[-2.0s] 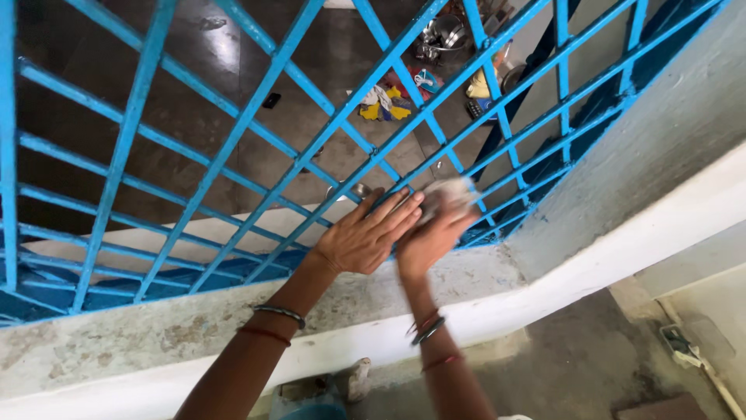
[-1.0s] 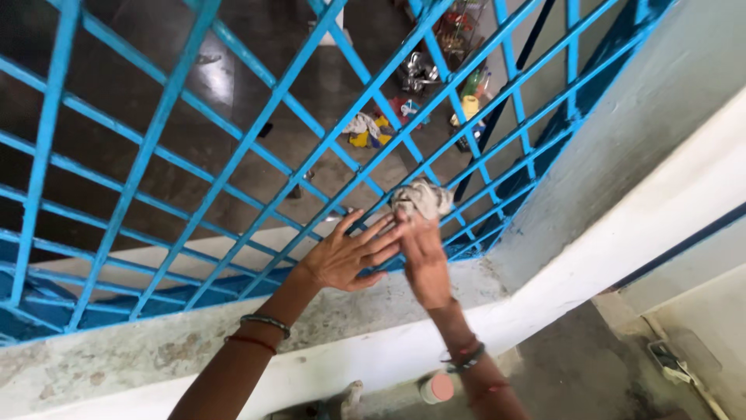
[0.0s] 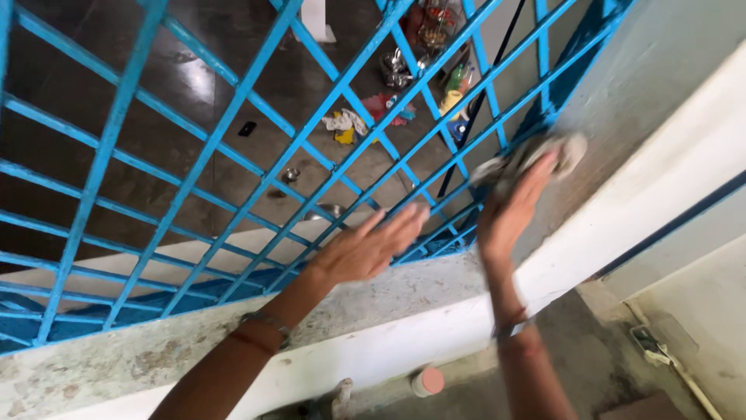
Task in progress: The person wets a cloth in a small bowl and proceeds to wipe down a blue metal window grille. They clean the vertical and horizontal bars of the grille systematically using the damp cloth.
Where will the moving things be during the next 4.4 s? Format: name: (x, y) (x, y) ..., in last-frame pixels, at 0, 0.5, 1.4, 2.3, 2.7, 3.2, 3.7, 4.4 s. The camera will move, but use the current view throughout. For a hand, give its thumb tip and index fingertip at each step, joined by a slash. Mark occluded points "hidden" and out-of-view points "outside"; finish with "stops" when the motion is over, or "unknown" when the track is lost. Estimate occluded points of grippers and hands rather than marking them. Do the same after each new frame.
off-white cleaning cloth: (536, 159) (414, 257) (478, 241) (569, 117) (405, 218) outside (383, 178) (352, 170)
left hand: (392, 247)/(416, 217) (394, 237)/(410, 203) (391, 242)/(416, 206) (398, 198)/(422, 157) (390, 162)/(401, 122) (392, 167)/(403, 127) (342, 150)/(348, 98) (302, 107)/(292, 69)
right hand: (496, 205)/(534, 170) (400, 293)/(409, 258) (452, 274)/(484, 232) (505, 158)/(572, 117) (385, 253)/(396, 212) (563, 33)/outside (385, 217)/(383, 173) (344, 216)/(331, 171)

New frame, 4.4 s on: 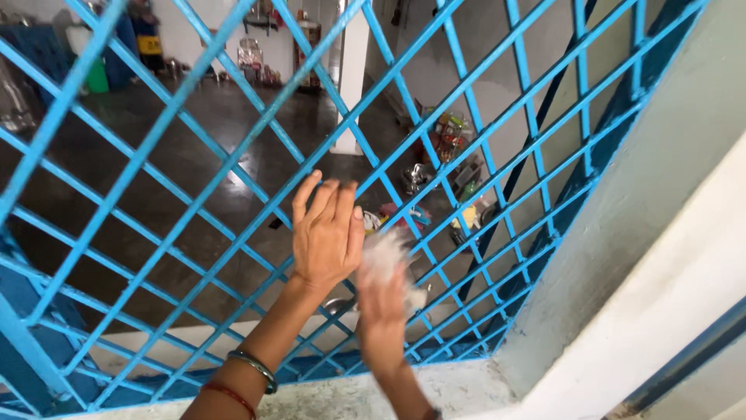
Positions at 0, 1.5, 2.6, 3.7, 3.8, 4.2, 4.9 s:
off-white cleaning cloth: (387, 259) (429, 92) (349, 283) (466, 257) (468, 249) (371, 331) (382, 353)
left hand: (359, 209)/(353, 181) (294, 218)/(281, 179) (308, 242)/(299, 202) (349, 295)/(356, 265) (347, 295)/(358, 267) stops
right hand: (376, 301)/(370, 260) (402, 126)/(416, 84) (337, 331)/(330, 291) (441, 278)/(470, 241) (433, 282)/(460, 244) (379, 378)/(369, 337) (364, 397)/(376, 351)

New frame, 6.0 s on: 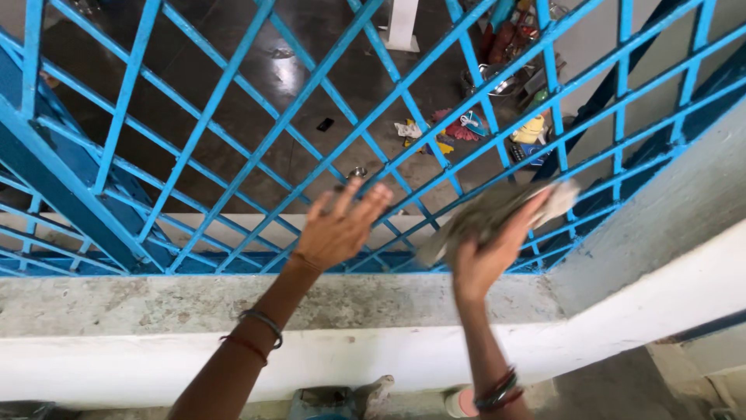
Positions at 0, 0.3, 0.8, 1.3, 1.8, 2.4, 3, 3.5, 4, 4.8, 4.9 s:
off-white cleaning cloth: (499, 215) (434, 240) (468, 204) (385, 251) (503, 65) (376, 201) (358, 125) outside (363, 49) (333, 15) (328, 11)
left hand: (365, 214)/(388, 193) (349, 210)/(372, 187) (336, 205)/(366, 182) (346, 207)/(366, 184) (351, 178)/(344, 145) (317, 164)/(325, 121) (299, 119)/(297, 60) (341, 25)/outside (319, 0)/outside outside outside
right hand: (471, 234)/(536, 198) (399, 272)/(412, 239) (453, 232)/(469, 189) (360, 280)/(350, 245) (469, 104)/(542, 42) (378, 227)/(376, 202) (336, 165)/(329, 132) outside (359, 108)/(351, 33) (306, 107)/(283, 48) (318, 90)/(291, 31)

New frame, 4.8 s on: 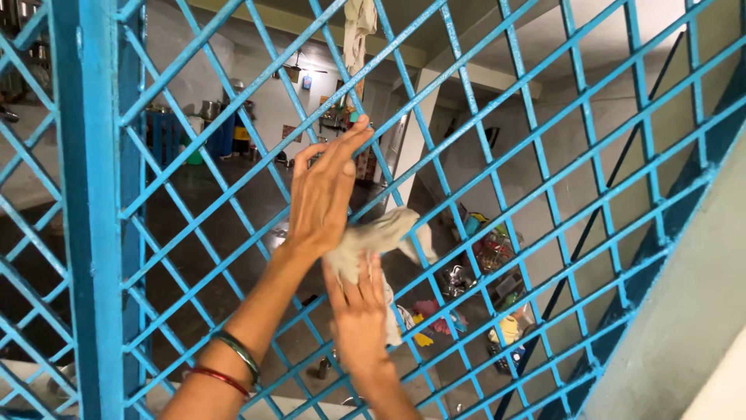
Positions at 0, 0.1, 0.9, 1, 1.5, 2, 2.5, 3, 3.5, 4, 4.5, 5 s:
off-white cleaning cloth: (375, 243) (375, 244) (338, 258) (354, 237) (428, 100) (524, 16) (434, 131) (612, 15) (547, 110) (609, 113) (714, 92) (569, 231)
left hand: (350, 164)/(367, 129) (354, 167)/(370, 132) (335, 160)/(340, 114) (335, 160)/(337, 112) (371, 194)/(347, 126) (420, 119)/(418, 50) (435, 62)/outside (529, 77)/(528, 1) (563, 75)/outside (611, 100)/(604, 23) (598, 126)/(598, 51) (599, 140)/(591, 58)
right hand: (344, 305)/(335, 262) (360, 296)/(348, 255) (325, 280)/(321, 251) (354, 259)/(351, 225) (395, 139)/(396, 81) (477, 63)/outside (394, 156)/(401, 121) (560, 43)/outside (513, 155)/(525, 110) (590, 169)/(583, 118) (648, 131)/(702, 61) (541, 259)/(526, 218)

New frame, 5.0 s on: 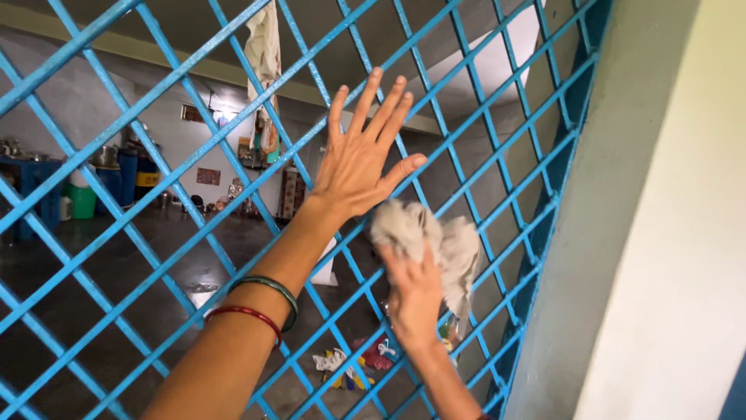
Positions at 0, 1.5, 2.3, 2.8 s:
off-white cleaning cloth: (425, 243) (521, 259) (568, 239) outside
left hand: (426, 159)/(409, 90) (518, 259)/(518, 184) (549, 299)/(554, 227) (578, 308)/(559, 241)
right hand: (407, 273)/(387, 236) (501, 288)/(514, 264) (554, 242)/(575, 228) outside/(542, 409)

